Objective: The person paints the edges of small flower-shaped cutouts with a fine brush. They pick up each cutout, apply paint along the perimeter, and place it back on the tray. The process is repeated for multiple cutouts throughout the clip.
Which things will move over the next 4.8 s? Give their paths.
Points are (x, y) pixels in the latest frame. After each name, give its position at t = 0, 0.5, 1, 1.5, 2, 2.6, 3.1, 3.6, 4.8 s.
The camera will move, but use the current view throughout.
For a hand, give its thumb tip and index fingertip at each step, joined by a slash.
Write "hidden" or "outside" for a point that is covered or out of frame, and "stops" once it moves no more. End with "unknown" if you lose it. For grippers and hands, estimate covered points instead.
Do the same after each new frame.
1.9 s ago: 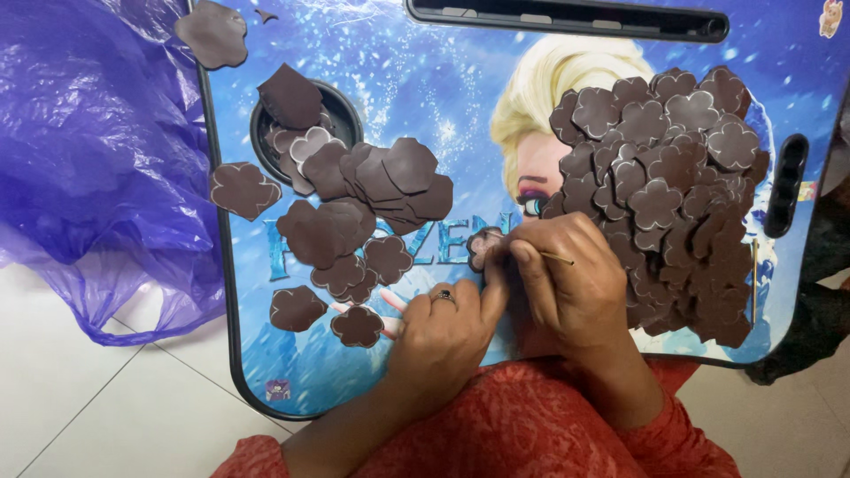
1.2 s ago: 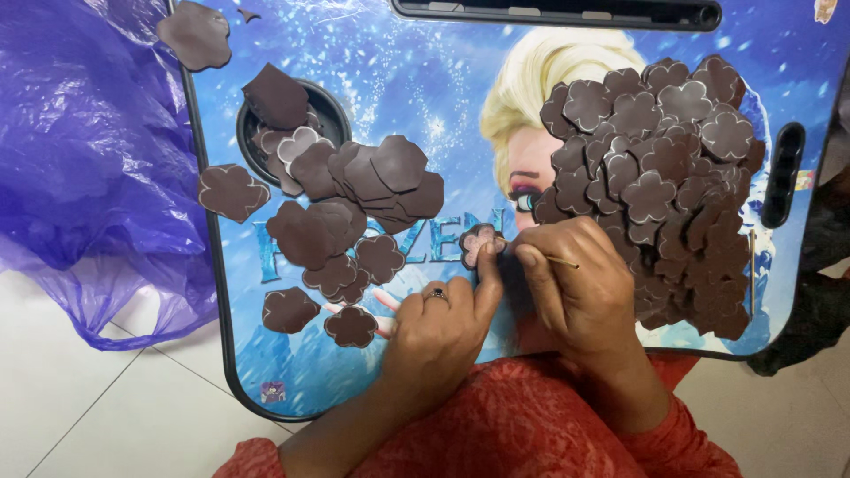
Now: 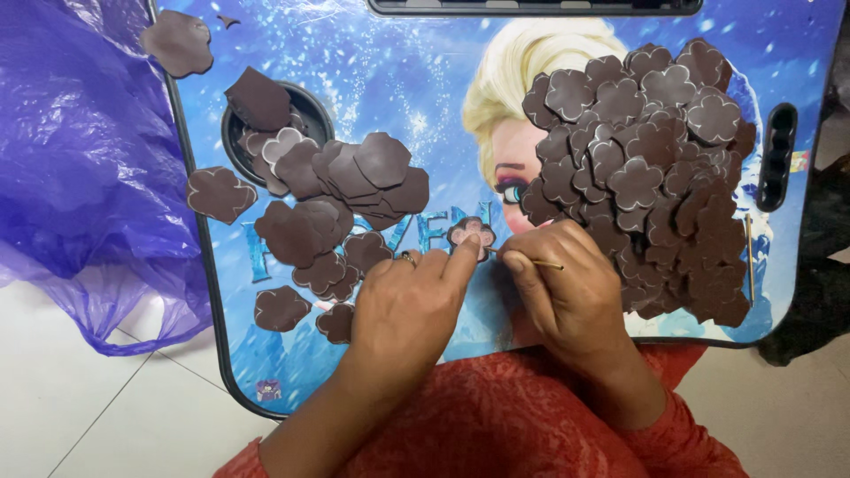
thin golden brush: (538, 263) (524, 274) (519, 273) (529, 272) (536, 258) (602, 251) (512, 266) (690, 195) (504, 257)
small pale flower template: (471, 238) (476, 239) (475, 239) (477, 239) (472, 236) (477, 240) (464, 255) (479, 241) (484, 269)
brown flower cutout: (470, 236) (473, 237) (472, 236) (474, 237) (471, 235) (473, 236) (473, 254) (645, 186) hidden
brown flower cutout: (382, 158) (382, 158) (382, 158) (382, 158) (382, 158) (382, 158) (382, 158) (382, 158) (380, 141)
left hand: (454, 276)/(470, 241) (467, 261)/(467, 247) (460, 263)/(466, 244) (462, 265)/(468, 245) (453, 268)/(468, 244) (464, 256)/(467, 229) (476, 260)/(464, 247) (485, 247)/(476, 227) (378, 162)/(365, 120)
right hand: (508, 252)/(509, 252) (493, 264)/(498, 264) (487, 265)/(492, 264) (496, 265)/(500, 265) (505, 251)/(511, 251) (566, 242)/(547, 251) (496, 268)/(504, 239) (664, 193)/(679, 172) (499, 267)/(488, 249)

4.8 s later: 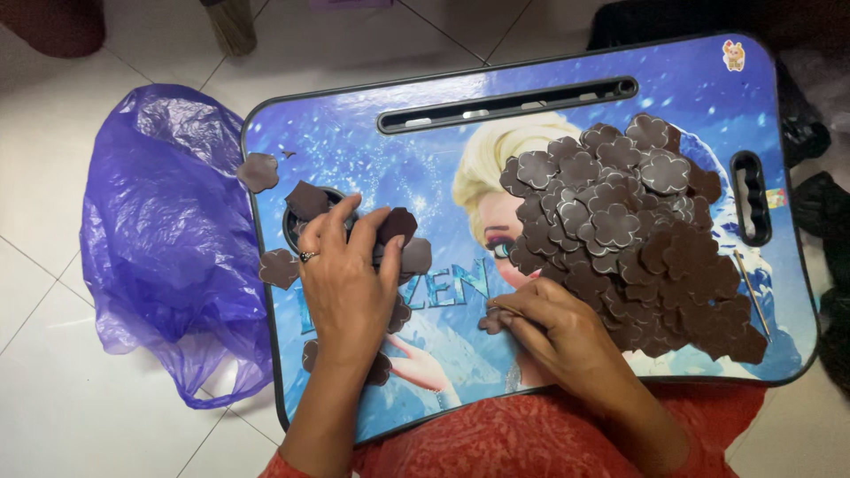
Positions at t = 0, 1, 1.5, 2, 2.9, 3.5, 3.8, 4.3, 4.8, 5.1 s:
thin golden brush: (509, 309) (575, 308) (573, 319) (572, 311) (531, 325) (518, 326) (514, 328) (510, 331) (549, 325) (527, 335)
small pale flower template: (493, 321) (537, 310) (539, 317) (539, 310) (499, 317) (492, 323) (491, 324) (490, 325) (497, 322) (497, 324)
brown flower cutout: (397, 226) (494, 298) (503, 324) (504, 324) (492, 327) (490, 324) (489, 325) (489, 324) (498, 320) (497, 319)
left hand: (395, 242)/(383, 214) (503, 318)/(485, 283) (493, 340)/(492, 336) (504, 333)/(512, 301) (488, 347)/(484, 296) (488, 347)/(476, 311) (488, 346)/(476, 311) (480, 344)/(476, 311) (484, 335)/(477, 315) (486, 336)/(479, 312)
right hand: (506, 319)/(494, 304) (558, 315)/(557, 293) (559, 323)/(552, 294) (558, 315)/(554, 291) (519, 318)/(510, 295) (511, 324)/(505, 303) (508, 324)/(504, 303) (506, 325)/(503, 306) (533, 328)/(532, 302) (513, 342)/(514, 314)

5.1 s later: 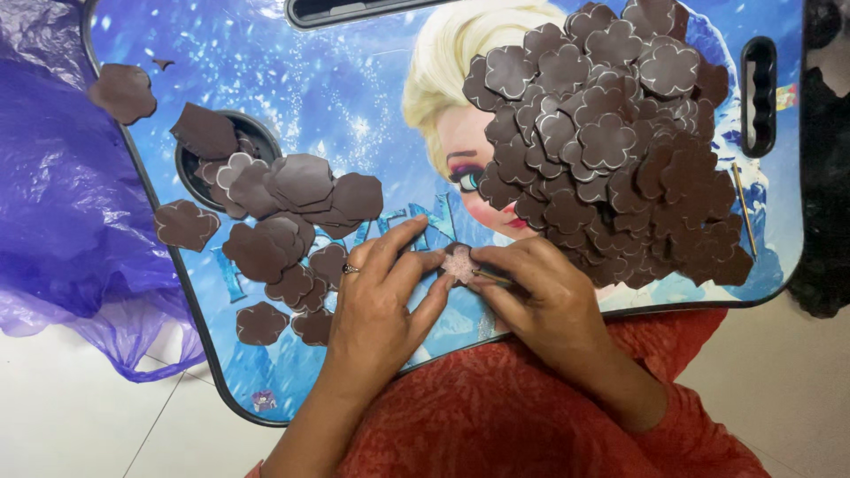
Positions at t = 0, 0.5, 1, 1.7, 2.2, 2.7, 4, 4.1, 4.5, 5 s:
thin golden brush: (494, 276) (496, 276) (499, 276) (497, 277) (500, 281) (500, 280) (489, 311) (489, 310) (491, 299) (493, 293)
left hand: (447, 281)/(437, 255) (444, 286)/(437, 252) (443, 287)/(438, 255) (445, 284)/(432, 245) (444, 285)/(433, 255) (444, 288)/(452, 255) (451, 327)/(439, 333) (452, 328)/(439, 337) (454, 323)/(445, 326) (457, 319)/(452, 316)
right hand: (478, 286)/(479, 253) (481, 279)/(478, 251) (482, 273)/(477, 247) (476, 272)/(474, 249) (477, 273)/(475, 247) (485, 274)/(481, 251) (466, 306)/(467, 296) (466, 307)/(467, 297) (462, 295)/(461, 286) (465, 288)/(464, 281)

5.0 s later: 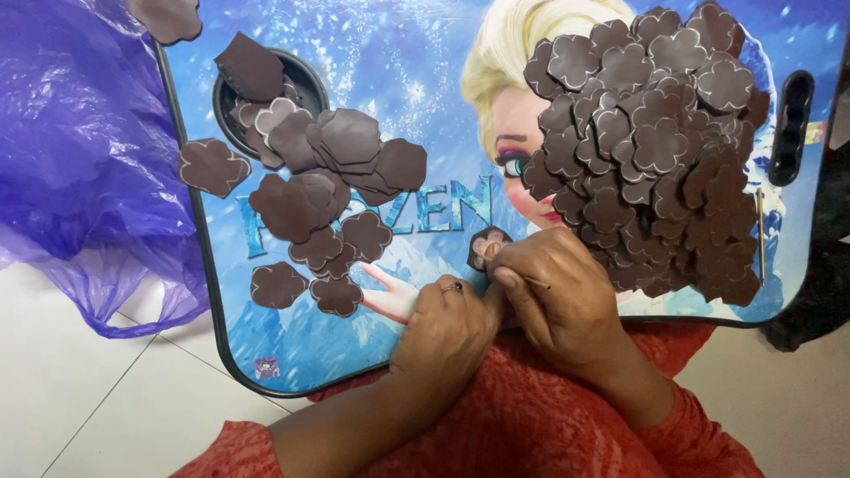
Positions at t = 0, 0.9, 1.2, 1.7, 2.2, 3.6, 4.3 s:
thin golden brush: (530, 279) (536, 266) (531, 269) (553, 257) (556, 268) (556, 283) (541, 293)
left hand: (472, 306)/(467, 302) (468, 305)/(471, 286) (468, 305)/(469, 290) (474, 300)/(482, 261) (477, 295)/(483, 250) (479, 267)/(488, 251) (485, 261)/(477, 257)
right hand: (500, 271)/(502, 263) (507, 255)/(507, 250) (503, 257)/(504, 252) (518, 244)/(519, 242) (525, 253)/(531, 251) (531, 271)/(537, 270) (509, 282)/(516, 279)

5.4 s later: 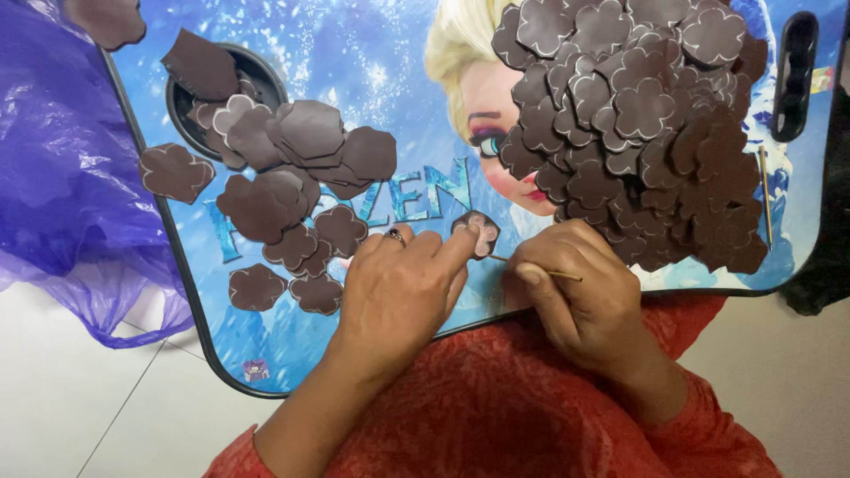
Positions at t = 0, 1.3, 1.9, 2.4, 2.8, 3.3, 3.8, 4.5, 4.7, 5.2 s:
thin golden brush: (545, 270) (546, 264) (529, 253) (506, 257) (520, 248) (534, 238) (616, 205) (680, 187) (675, 198) (500, 259)
small pale flower template: (478, 235) (475, 234) (472, 233) (468, 234) (476, 230) (484, 235) (481, 229) (473, 228) (472, 231) (481, 261)
brown flower cutout: (475, 234) (474, 233) (469, 233) (468, 232) (477, 228) (487, 236) (584, 197) (628, 165) (634, 182) hidden
left hand: (463, 256)/(470, 233) (472, 250)/(465, 243) (457, 272)/(465, 241) (456, 283)/(453, 279) (479, 247)/(467, 200) (475, 245)/(463, 230) (474, 235)/(478, 216) (460, 234)/(458, 212) (462, 237)/(455, 217) (461, 268)/(464, 251)
right hand: (517, 262)/(519, 262) (522, 253)/(525, 251) (497, 242)/(496, 234) (478, 250)/(480, 241) (555, 216)/(541, 210) (523, 247)/(526, 226) (608, 214)/(611, 187) (648, 184)/(664, 167) (653, 187)/(671, 173) (497, 275)/(495, 252)

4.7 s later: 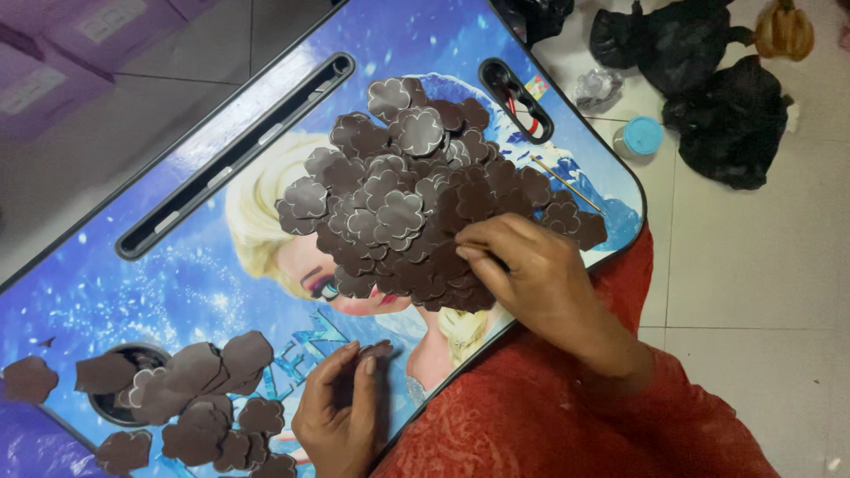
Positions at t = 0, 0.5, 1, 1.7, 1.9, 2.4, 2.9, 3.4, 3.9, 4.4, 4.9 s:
thin golden brush: (486, 251) (382, 386) (384, 384) (386, 380) (378, 383) (412, 388) (420, 363) (434, 349) (401, 364) stops
small pale flower template: (376, 351) (374, 393) (375, 418) (384, 415) (378, 416) (394, 423) (405, 382) (395, 368) (372, 390) (362, 400) (360, 402)
brown flower cutout: (193, 368) (193, 368) (193, 368) (197, 364) (204, 356) (317, 397) (394, 392) (380, 378) (385, 375) stops
left hand: (370, 362)/(354, 349) (368, 402)/(357, 391) outside (137, 432)/(88, 422) (176, 403)/(114, 389) outside (360, 444)/(350, 433) (364, 430)/(333, 394) (370, 422)/(334, 403) (369, 425)/(333, 403) (351, 429)/(325, 402)
right hand: (465, 252)/(467, 236) (386, 402)/(375, 383) (372, 416)/(381, 428) (380, 409)/(388, 419) (373, 412)/(383, 424) (400, 414)/(398, 423) (415, 374)/(402, 358) (416, 363)/(409, 346) (388, 382)/(375, 363) (385, 385)/(367, 366) (384, 387)/(369, 368)

